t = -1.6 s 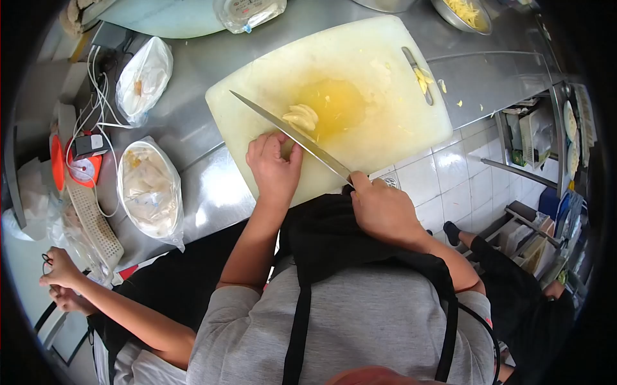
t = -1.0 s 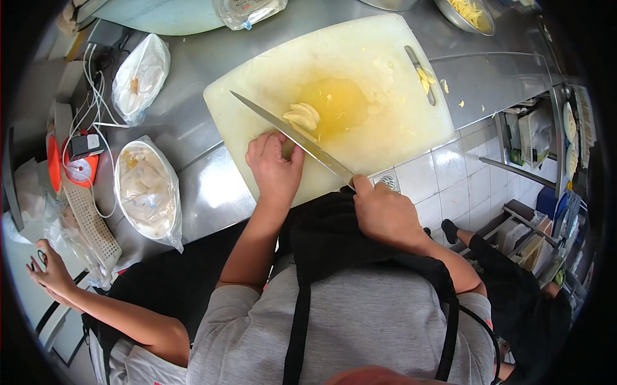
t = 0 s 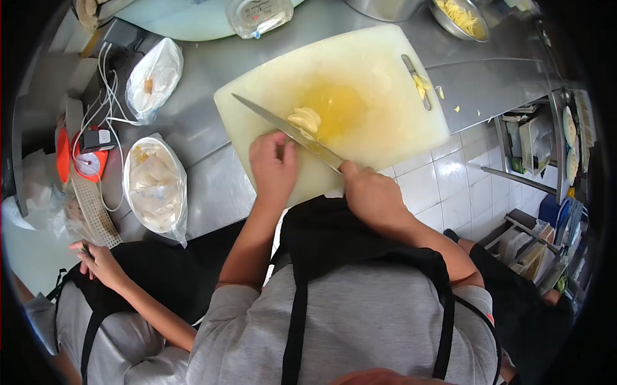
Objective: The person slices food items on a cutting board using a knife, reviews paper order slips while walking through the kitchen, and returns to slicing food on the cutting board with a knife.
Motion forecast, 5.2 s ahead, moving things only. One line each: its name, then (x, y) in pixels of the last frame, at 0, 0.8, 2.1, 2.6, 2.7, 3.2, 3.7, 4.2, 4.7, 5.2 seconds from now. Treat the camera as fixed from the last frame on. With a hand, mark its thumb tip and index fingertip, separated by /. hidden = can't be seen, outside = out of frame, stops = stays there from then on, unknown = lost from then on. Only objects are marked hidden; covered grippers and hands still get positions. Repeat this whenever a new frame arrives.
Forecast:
large knife with orange handle: (310, 144) (305, 143) (367, 94) stops
white rice paddle: hidden hidden outside outside outside (581, 146) (588, 156) (576, 126) stops
left hand: (290, 144)/(286, 137) (283, 124)/(286, 125) outside outside outside (571, 142)/(570, 141) unknown
right hand: (354, 181)/(353, 173) (349, 179)/(347, 171) (544, 163)/(536, 155) (545, 130)/(541, 125) (545, 130)/(541, 124) (574, 142)/(570, 135) (580, 161)/(578, 160) (573, 143)/(573, 138) unknown

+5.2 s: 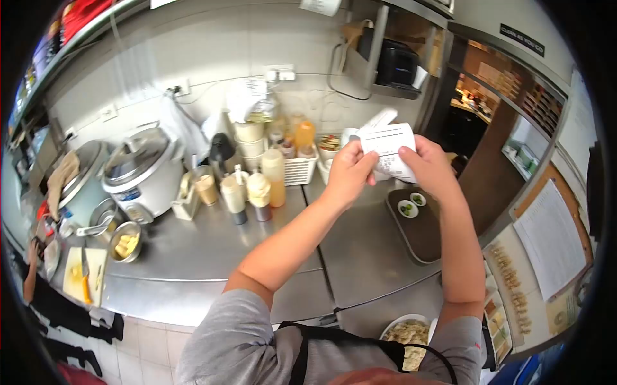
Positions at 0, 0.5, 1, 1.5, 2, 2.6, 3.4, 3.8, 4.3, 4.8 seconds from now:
white paper order slip: (389, 144) (188, 203) (211, 5) hidden hidden hidden hidden hidden hidden hidden
white paper order slip: (378, 123) (166, 180) (113, 210) (106, 250) (98, 366) hidden hidden hidden hidden hidden
left hand: (375, 149)/(377, 152) (142, 173)/(166, 166) (106, 212)/(115, 204) (113, 258)/(115, 253) (109, 365)/(108, 360) unknown
right hand: (397, 150)/(396, 143) (194, 193)/(188, 184) (223, 2)/outside (123, 134)/(128, 125) (87, 355)/(90, 356) unknown

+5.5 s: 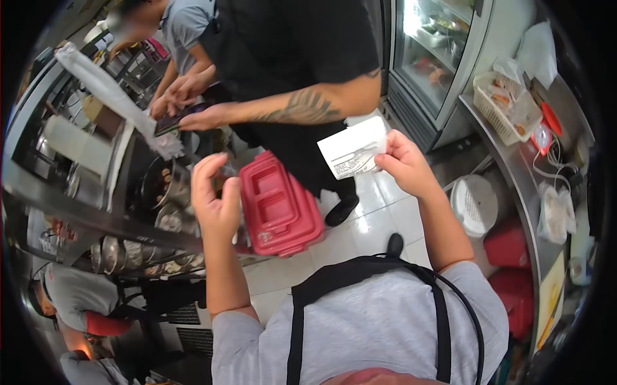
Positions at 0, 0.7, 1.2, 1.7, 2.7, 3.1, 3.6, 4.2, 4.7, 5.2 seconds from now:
white paper order slip: (354, 148) (359, 55) (293, 15) (221, 9) (65, 91) (62, 92) hidden hidden hidden hidden
left hand: (235, 177)/(222, 158) (227, 104)/(216, 98) (324, 164)/(281, 176) (375, 8)/(360, 18) (230, 101)/(219, 111) (211, 110)/(203, 122) (280, 116)/(279, 115) (471, 142)/(456, 162) (540, 211)/(527, 246) (558, 303)/(555, 298)
right hand: (374, 156)/(380, 151) (369, 54)/(369, 48) (305, 17)/(304, 14) (227, 10)/(225, 10) (73, 88)/(67, 84) (69, 92)/(66, 90) (138, 35)/(134, 44) (445, 120)/(468, 124) (513, 243)/(520, 251) (498, 337)/(498, 338)

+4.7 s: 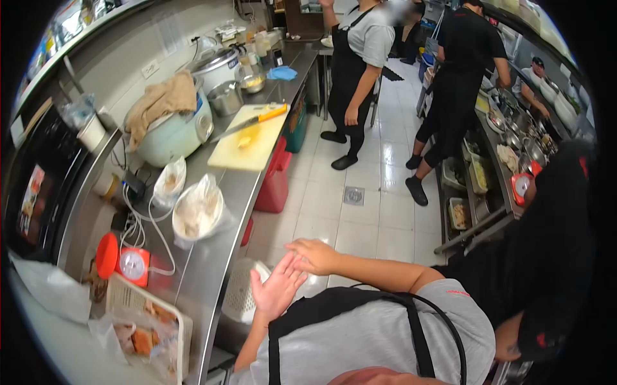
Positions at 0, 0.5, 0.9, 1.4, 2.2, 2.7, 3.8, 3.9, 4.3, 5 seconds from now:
left hand: (250, 268)/(292, 252) (266, 136)/(268, 146) (303, 106)/(315, 112) (311, 97)/(316, 101) (320, 115)/(331, 118) (333, 101)/(345, 106) (334, 106)/(346, 111) (335, 104)/(347, 109) (341, 100)/(353, 106) (347, 103)/(352, 105)
right hand: (295, 266)/(287, 247) (329, 173)/(327, 170) (327, 112)/(321, 120) (325, 90)/(321, 99) (308, 109)/(304, 113) (318, 91)/(313, 95) (321, 108)/(312, 112) (323, 105)/(316, 110) (325, 106)/(316, 110) (332, 108)/(324, 113)

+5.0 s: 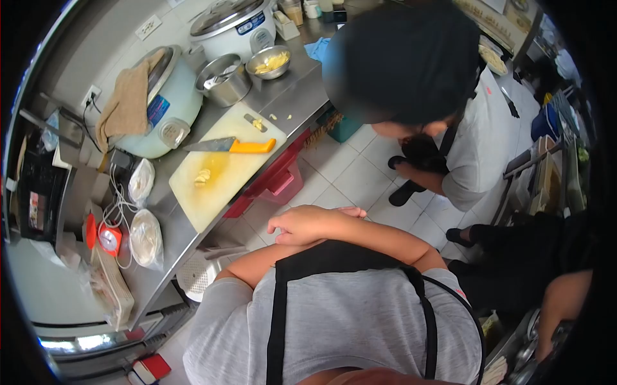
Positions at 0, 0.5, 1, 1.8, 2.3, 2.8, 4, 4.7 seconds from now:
large knife with orange handle: (228, 145) (228, 145) (228, 145) (228, 145) (228, 145) (228, 145) (228, 145) (215, 153)
left hand: (354, 208)/(361, 215) (330, 219)/(337, 222) (278, 251)/(286, 254) (363, 273)/(368, 275) (421, 275)/(423, 278) (423, 264)/(425, 266) (210, 205)/(207, 199) (197, 187)/(192, 182)
right hand: (281, 241)/(275, 232) (256, 252)/(253, 241) (212, 287)/(212, 278) (282, 312)/(278, 298) (395, 302)/(397, 296) (390, 285)/(393, 278) (227, 177)/(230, 165) (224, 159)/(224, 151)

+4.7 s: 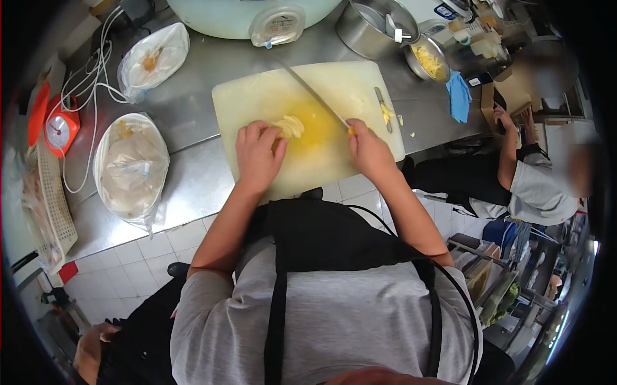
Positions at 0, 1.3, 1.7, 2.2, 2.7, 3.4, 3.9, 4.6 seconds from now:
large knife with orange handle: (331, 111) (301, 117) (301, 118) (295, 114) (297, 118) (294, 115) stops
left hand: (281, 143)/(279, 131) (290, 140)/(295, 126) stops
right hand: (350, 139)/(351, 125) (322, 145)/(328, 143) (321, 143)/(328, 140) (316, 141)/(324, 139) (317, 144)/(325, 144) (313, 141)/(320, 140) stops

